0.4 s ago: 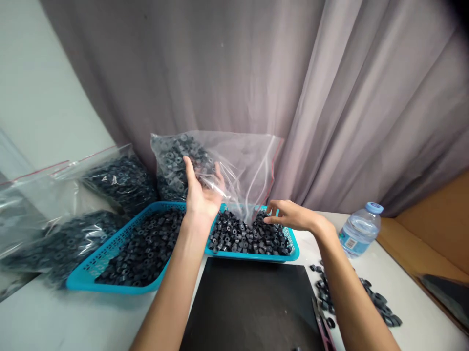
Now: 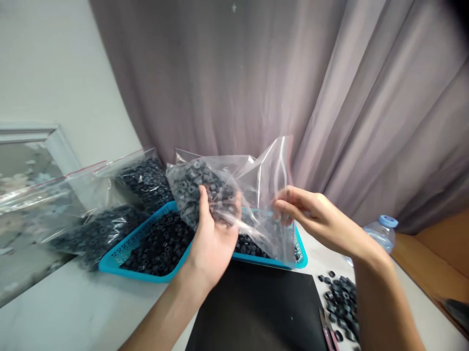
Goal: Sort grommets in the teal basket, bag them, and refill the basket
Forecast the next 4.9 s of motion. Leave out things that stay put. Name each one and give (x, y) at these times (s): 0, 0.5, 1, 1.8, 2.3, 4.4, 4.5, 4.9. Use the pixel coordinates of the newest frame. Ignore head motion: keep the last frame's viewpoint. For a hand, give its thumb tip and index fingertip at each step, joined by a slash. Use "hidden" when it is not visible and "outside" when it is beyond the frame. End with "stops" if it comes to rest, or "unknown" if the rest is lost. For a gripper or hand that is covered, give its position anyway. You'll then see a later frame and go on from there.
clear zip bag of grommets: (224, 198) (234, 256) (248, 268) (254, 275) (257, 272) (239, 274) (240, 273) (243, 275)
teal basket of grommets: (262, 244) (262, 244) (262, 244) (262, 244) (262, 244) hidden (261, 210) (260, 216)
left hand: (204, 192)/(219, 188) (246, 314)/(261, 278) (215, 326)/(221, 326) (237, 309)/(214, 260) (243, 324)/(216, 259) (212, 291)/(209, 256) (213, 289)/(208, 256) (218, 290)/(210, 256)
right hand: (277, 207)/(279, 214) (270, 232)/(282, 238) (299, 235)/(300, 241) (295, 227)/(285, 228) (297, 229)/(294, 221) unknown

